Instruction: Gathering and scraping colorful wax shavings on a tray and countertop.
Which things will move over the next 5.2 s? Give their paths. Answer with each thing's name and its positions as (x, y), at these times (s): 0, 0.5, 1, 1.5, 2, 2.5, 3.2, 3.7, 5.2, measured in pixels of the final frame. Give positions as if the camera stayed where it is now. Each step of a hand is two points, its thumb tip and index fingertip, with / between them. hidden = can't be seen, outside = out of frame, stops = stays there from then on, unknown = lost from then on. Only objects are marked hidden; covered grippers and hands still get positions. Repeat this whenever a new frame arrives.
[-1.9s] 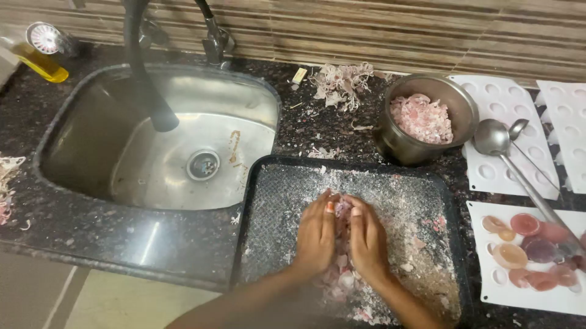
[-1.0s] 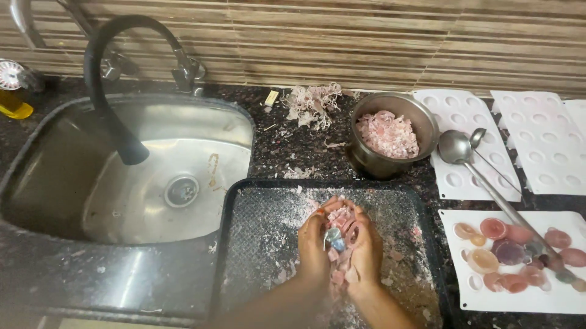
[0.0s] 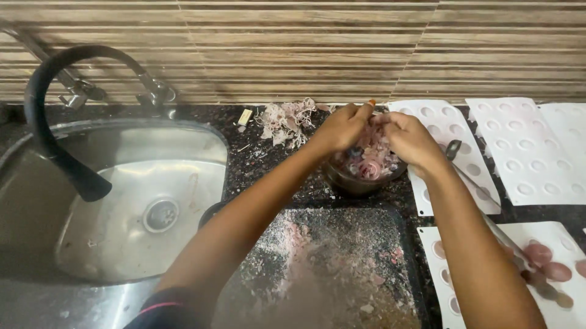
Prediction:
handful of pink and blue wax scraps: (370, 154) (359, 159) stops
pile of pink wax shavings: (300, 263) (300, 263) (300, 263) (297, 293) (294, 298) (290, 306) (284, 301) stops
left hand: (368, 103)/(360, 114) (321, 93)/(339, 94) (278, 235)/(240, 200) (291, 238)/(285, 199) (289, 253)/(296, 221) (273, 263)/(295, 238) outside/(229, 268) outside/(244, 249) (187, 306)/(165, 269)
right hand: (387, 125)/(375, 123) (366, 154)/(359, 132) (353, 224)/(381, 207) (310, 242)/(314, 209) (309, 246)/(305, 220) (310, 263)/(301, 237) outside/(370, 268) (350, 314)/(356, 270) outside/(264, 299)

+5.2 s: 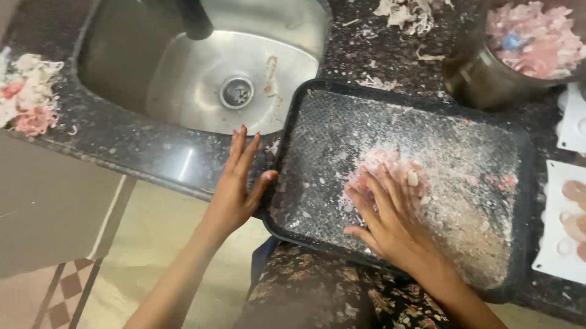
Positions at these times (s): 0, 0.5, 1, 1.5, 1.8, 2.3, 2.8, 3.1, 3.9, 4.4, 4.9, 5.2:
pile of pink wax shavings: (386, 181) (386, 181) (386, 181) (386, 181) (386, 181) (386, 181) (391, 188) (385, 184) (378, 192) (383, 196) (388, 181) (385, 185)
left hand: (273, 174)/(256, 135) (249, 173)/(253, 165) (251, 173)/(257, 167) (263, 166)/(266, 159) (308, 204)/(287, 165) (368, 225)/(341, 158) (381, 232)/(361, 150) (368, 201)/(338, 139) (382, 173)/(377, 123) (383, 183)/(398, 152) (385, 214)/(372, 141) (345, 226)/(329, 143)
right hand: (344, 241)/(347, 187) (287, 209)/(286, 178) (307, 233)/(296, 229) (327, 231)/(311, 229) (386, 200)/(379, 192) (458, 222)/(482, 188) (423, 207)/(455, 173) (437, 188)/(475, 162) (409, 169)/(415, 135) (417, 181)/(409, 153) (397, 193)/(429, 160) (464, 269)/(489, 222)

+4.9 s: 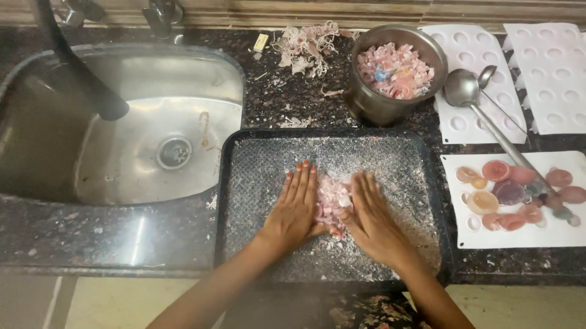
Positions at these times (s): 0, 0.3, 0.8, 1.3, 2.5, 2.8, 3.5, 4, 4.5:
pile of pink wax shavings: (332, 201) (331, 205) (331, 205) (340, 206) (332, 210) (338, 206) (398, 78) (393, 75) (393, 75)
left hand: (336, 232)/(309, 169) (303, 253)/(273, 178) (312, 254)/(276, 181) (345, 276)/(308, 188) (310, 193)/(332, 175) (315, 190)/(337, 171) (379, 20)/(393, 57) (366, 13)/(378, 33) (293, 126)/(321, 125)
right hand: (342, 210)/(361, 174) (413, 264)/(422, 216) (362, 243)/(380, 189) (348, 240)/(376, 177) (353, 192)/(336, 179) (362, 186)/(345, 174) (431, 39)/(414, 40) (411, 75)/(417, 45) (376, 96)/(379, 69)

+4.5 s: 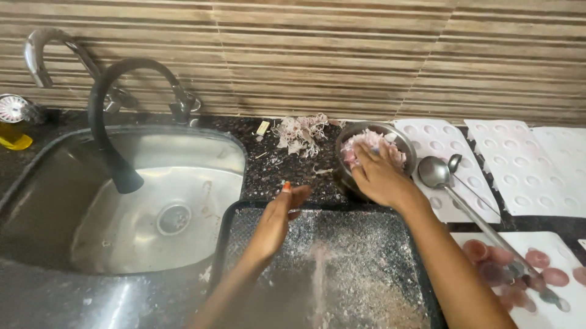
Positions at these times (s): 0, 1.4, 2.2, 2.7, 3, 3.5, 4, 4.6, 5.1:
small heap of fine pink wax crumbs: (320, 270) (308, 269) (307, 274) (308, 263) (311, 262) (319, 261) (319, 261) (317, 256) (319, 270)
left hand: (283, 191)/(308, 190) (309, 262)/(294, 219) (305, 292)/(274, 232) (283, 309)/(246, 254) (288, 322)/(247, 255) (314, 304)/(274, 237) (306, 277)/(275, 221) (325, 272)/(307, 218) (322, 315)/(304, 244)
right hand: (355, 168)/(358, 146) (310, 259)/(317, 226) (333, 296)/(317, 268) (310, 296)/(290, 274) (283, 319)/(268, 285) (344, 303)/(381, 270) (336, 282)/(368, 248) (323, 254)/(341, 221) (314, 298)/(345, 255)

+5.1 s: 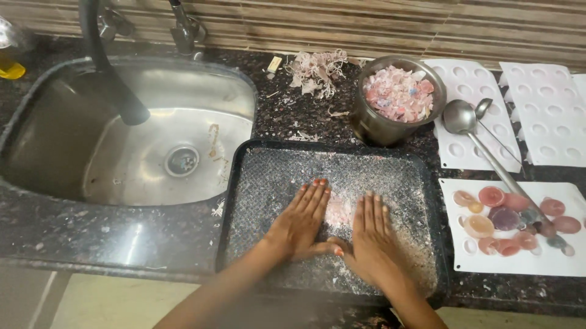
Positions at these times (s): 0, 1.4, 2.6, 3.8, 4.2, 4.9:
small heap of fine pink wax crumbs: (339, 211) (327, 212) (382, 147) hidden hidden hidden
pinch of pale wax powder: hidden hidden (340, 215) (340, 215) (357, 218) (350, 212)
left hand: (340, 252)/(323, 188) (338, 250)/(313, 180) (340, 252)/(315, 181) (333, 246)/(305, 180) (359, 256)/(346, 188) (350, 245)/(322, 183)
right hand: (332, 237)/(363, 199) (320, 223)/(327, 199) (370, 130)/(372, 147) (391, 217)/(420, 194) (350, 238)/(366, 197) (369, 184)/(385, 155)

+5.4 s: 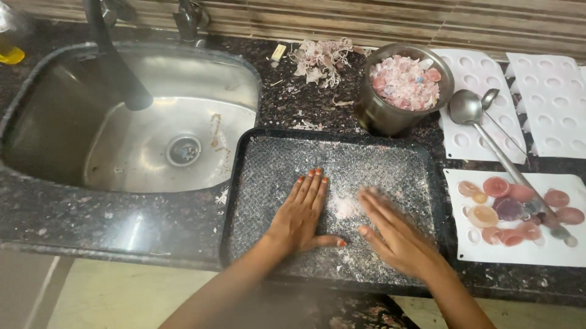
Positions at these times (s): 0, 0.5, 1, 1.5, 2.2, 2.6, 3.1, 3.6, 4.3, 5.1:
pinch of pale wax powder: (346, 207) (344, 209) (342, 207) (333, 209) (338, 219) (392, 131) (411, 76) hidden hidden hidden
left hand: (344, 243)/(318, 177) (348, 263)/(336, 191) (344, 259)/(333, 186) (328, 251)/(305, 174) (331, 254)/(305, 176) (334, 248)/(308, 176) (333, 248)/(307, 176) (334, 247)/(307, 179) (333, 242)/(307, 175) (238, 179)/(230, 180)
right hand: (362, 227)/(362, 189) (336, 235)/(351, 198) (343, 230)/(353, 191) (336, 227)/(328, 207) (358, 226)/(340, 214) (398, 126)/(388, 122) (412, 72)/(415, 66) (402, 87)/(400, 81) (380, 173)/(374, 152) (441, 229)/(441, 210)

